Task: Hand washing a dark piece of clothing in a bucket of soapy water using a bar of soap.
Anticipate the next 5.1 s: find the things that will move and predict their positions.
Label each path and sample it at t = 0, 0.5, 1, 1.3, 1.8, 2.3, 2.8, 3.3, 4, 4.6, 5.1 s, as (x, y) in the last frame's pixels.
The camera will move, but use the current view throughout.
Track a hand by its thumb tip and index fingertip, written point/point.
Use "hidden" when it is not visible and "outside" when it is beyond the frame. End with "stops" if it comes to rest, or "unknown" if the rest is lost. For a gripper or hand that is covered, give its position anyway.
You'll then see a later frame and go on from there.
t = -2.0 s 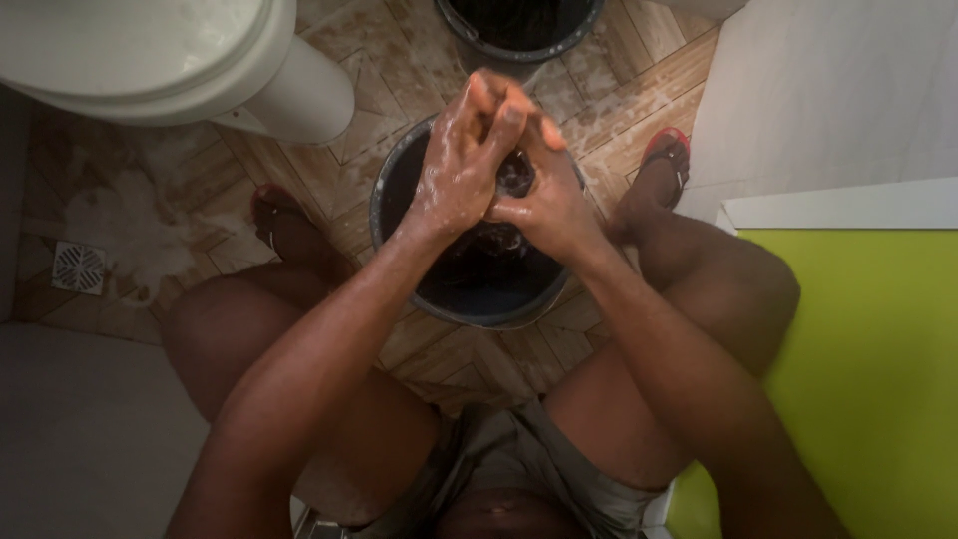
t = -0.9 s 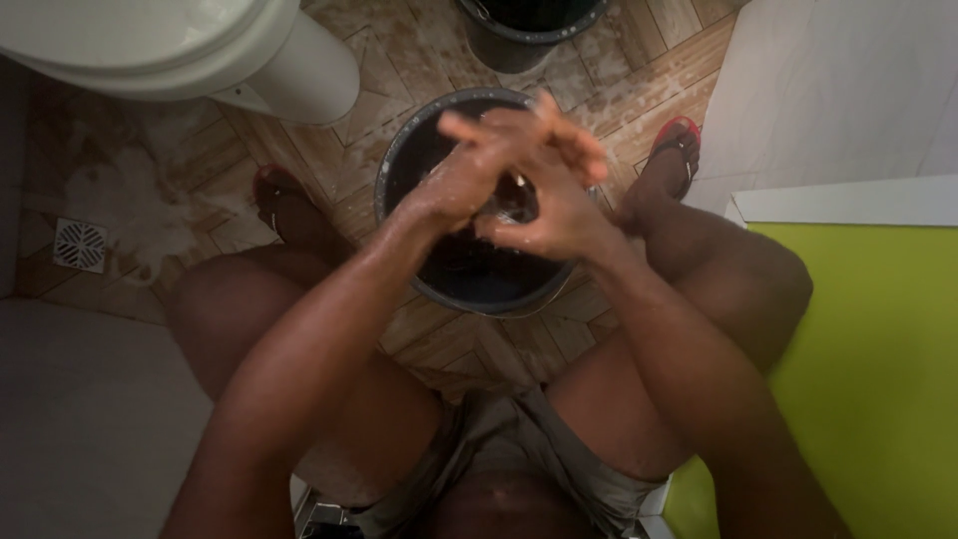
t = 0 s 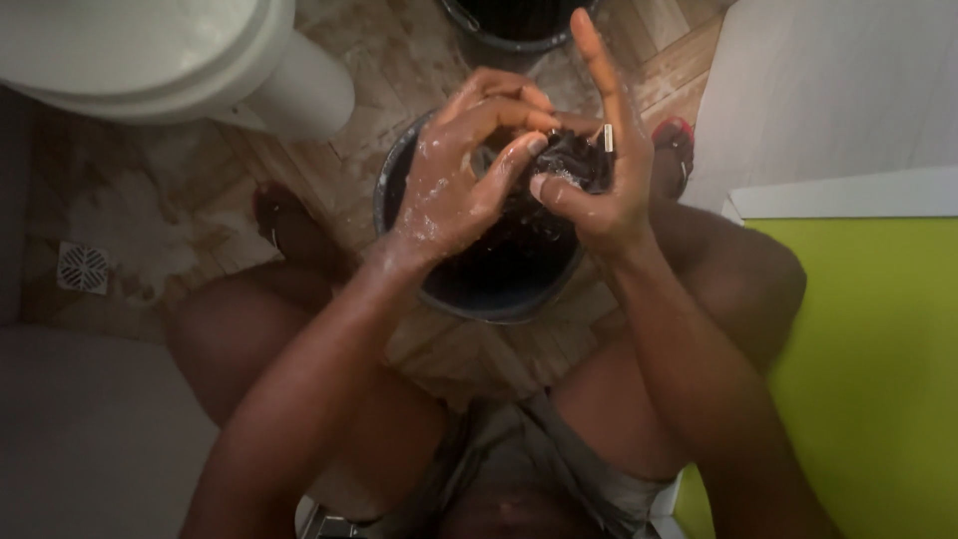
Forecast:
dark wet garment: (557, 172) (551, 173) (541, 167) (536, 166) (508, 224) (496, 194) (507, 185) (505, 187) (521, 224) (509, 208) (513, 221)
left hand: (542, 145)/(546, 125) (537, 134)/(533, 135) (501, 107)/(523, 127) (507, 108)/(519, 131) (492, 114)/(514, 143) (481, 158)/(502, 168) (493, 165)/(495, 162) (490, 172)/(490, 160) (490, 163)/(507, 173) (471, 151)/(494, 153) (484, 156)/(492, 170)
right hand: (547, 184)/(599, 32) (543, 184)/(623, 20) (542, 183)/(577, 25) (525, 171)/(524, 69) (503, 110)/(512, 120) (504, 109)/(504, 102) (526, 112)/(510, 139) (515, 121)/(508, 146) (499, 132)/(508, 128) (499, 120)/(511, 117) (487, 129)/(506, 115)

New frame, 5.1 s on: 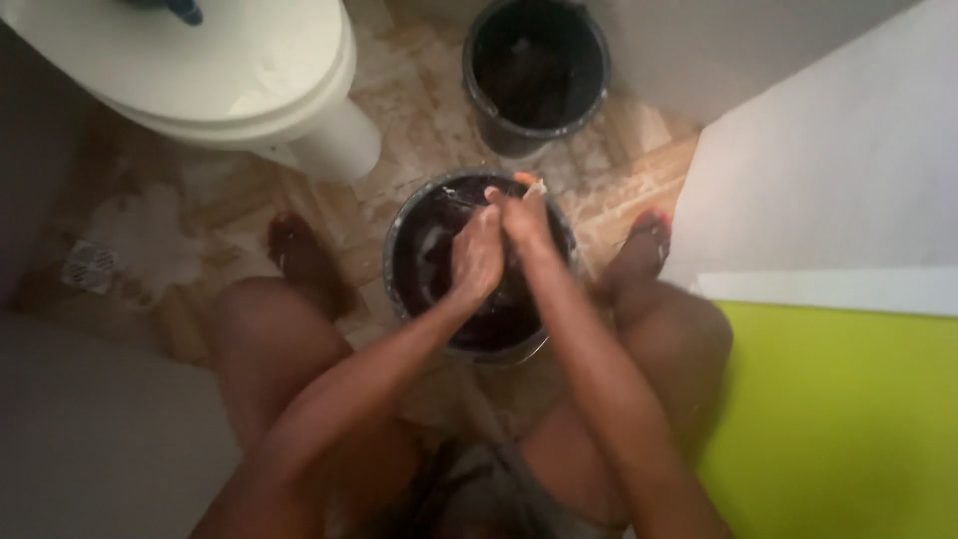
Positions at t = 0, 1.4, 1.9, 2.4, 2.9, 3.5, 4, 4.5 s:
dark wet garment: (506, 262) (483, 300) stops
left hand: (490, 203)/(494, 217) (468, 161)/(496, 193) (479, 168)/(503, 198) (482, 169)/(503, 196) (484, 173)/(503, 197) (484, 173)/(504, 198) (483, 172)/(503, 197) (484, 165)/(500, 186)
right hand: (495, 182)/(512, 174) (483, 198)/(482, 179) (488, 197)/(481, 185) (489, 196)/(482, 188) (490, 196)/(483, 185) (491, 198)/(478, 196) (490, 196)/(480, 188) (485, 197)/(482, 184)

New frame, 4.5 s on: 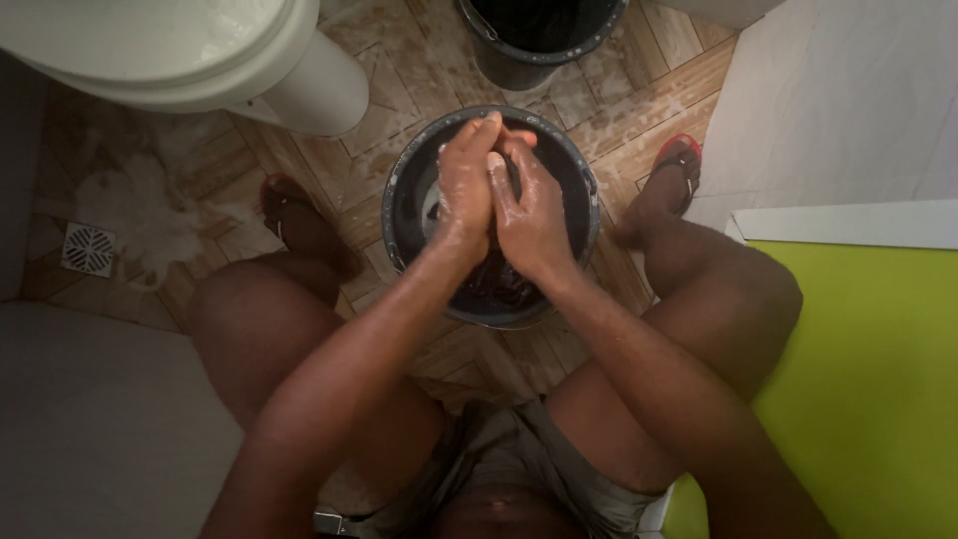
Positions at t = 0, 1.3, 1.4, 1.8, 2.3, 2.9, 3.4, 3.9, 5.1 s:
dark wet garment: (494, 274) (485, 253) stops
cream bar of soap: hidden hidden hidden hidden hidden hidden (498, 223) (509, 228) (580, 156)
left hand: (486, 118)/(508, 142) (487, 23)/(488, 51) (489, 36)/(491, 60) (492, 56)/(493, 76) (497, 48)/(499, 67) (509, 48)/(508, 64) (506, 46)/(502, 64) (508, 43)/(501, 63) (497, 72)/(528, 105)
right hand: (491, 158)/(487, 142) (486, 181)/(495, 186) (479, 179)/(484, 182) (474, 156)/(468, 149) (453, 189)/(453, 184) (489, 218)/(490, 216) (508, 229)/(494, 222) (505, 210)/(506, 215) (574, 88)/(537, 124)

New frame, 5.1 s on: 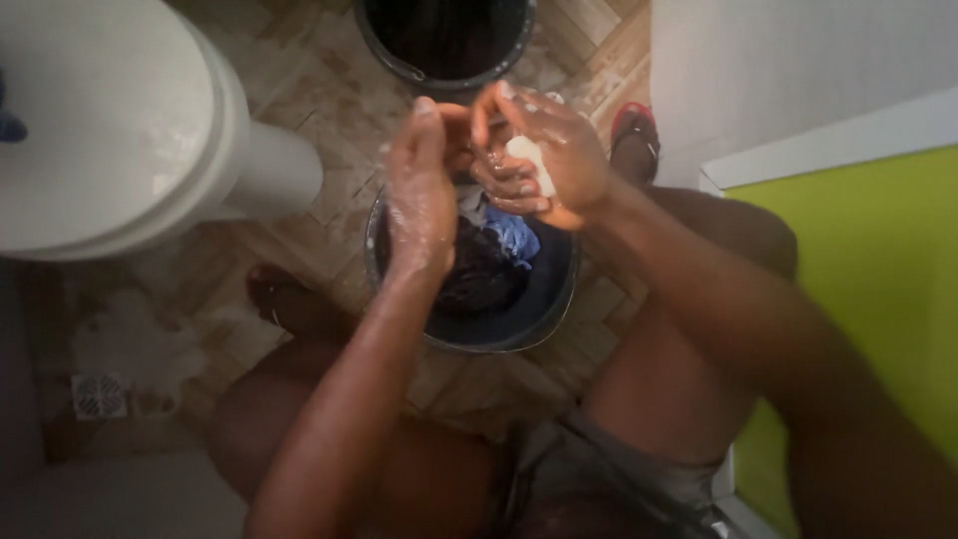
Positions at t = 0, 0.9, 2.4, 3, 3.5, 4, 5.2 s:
cream bar of soap: (528, 160) (507, 134) (498, 124) (498, 121) (503, 125) (501, 124) (500, 134)
left hand: (421, 106)/(464, 124) (494, 154)/(489, 77) (499, 151)/(485, 80) (504, 148)/(484, 79) (496, 169)/(488, 81) (498, 162)/(487, 82) (467, 119)/(475, 80)
right hand: (499, 98)/(476, 143) (519, 59)/(485, 93) (515, 61)/(483, 90) (520, 59)/(491, 82) (525, 56)/(491, 78) (522, 57)/(487, 74) (491, 79)/(488, 85)

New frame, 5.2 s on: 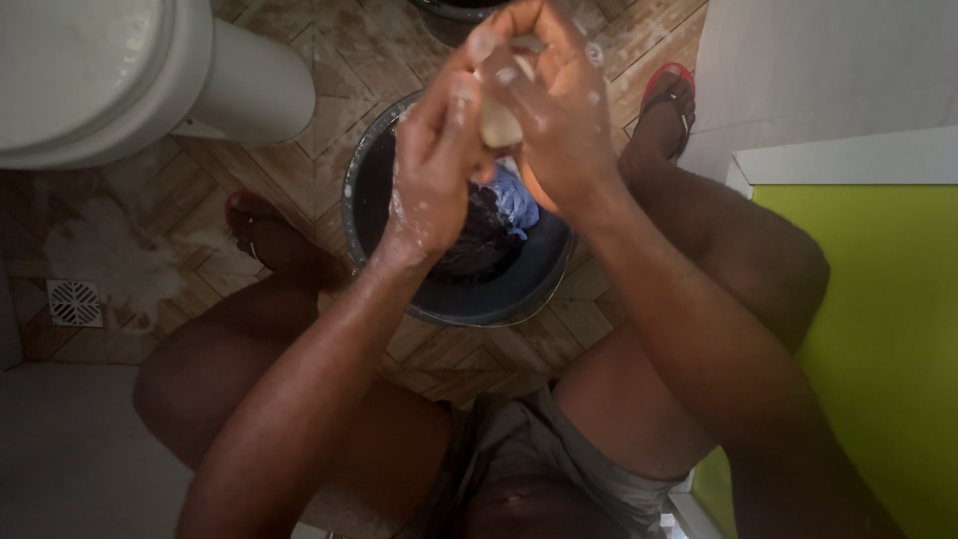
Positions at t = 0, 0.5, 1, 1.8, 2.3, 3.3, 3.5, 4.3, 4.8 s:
left hand: (464, 88)/(483, 36) (428, 69)/(478, 87) (437, 76)/(469, 87) (495, 143)/(487, 68) (486, 152)/(491, 62) (434, 78)/(489, 102) (476, 99)/(487, 91) (506, 160)/(489, 83) (518, 136)/(487, 79)
right hand: (499, 41)/(494, 48) (437, 125)/(417, 84) (434, 117)/(427, 103) (458, 118)/(458, 115) (445, 123)/(455, 120) (444, 140)/(435, 130) (438, 147)/(432, 129) (467, 132)/(468, 128) (446, 130)/(455, 126)

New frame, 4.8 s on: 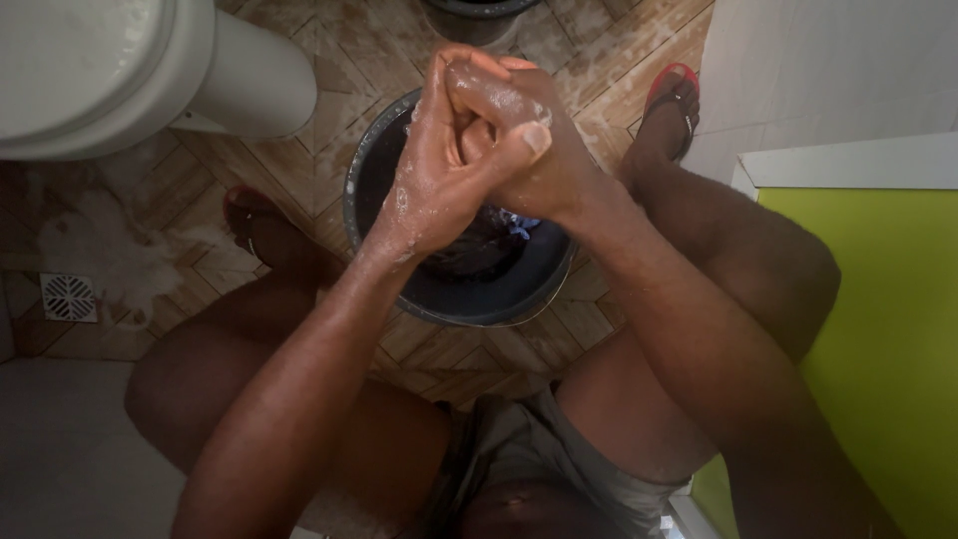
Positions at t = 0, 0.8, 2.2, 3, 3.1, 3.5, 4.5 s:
left hand: (531, 137)/(500, 80) (546, 154)/(518, 127) (405, 53)/(440, 82) (357, 84)/(492, 55) (396, 90)/(524, 62) (410, 113)/(524, 61) (453, 86)/(460, 81)
right hand: (457, 130)/(467, 126) (477, 113)/(492, 82) (436, 91)/(431, 62) (393, 280)/(364, 143) (387, 299)/(347, 172) (420, 198)/(393, 105) (408, 173)/(404, 96)

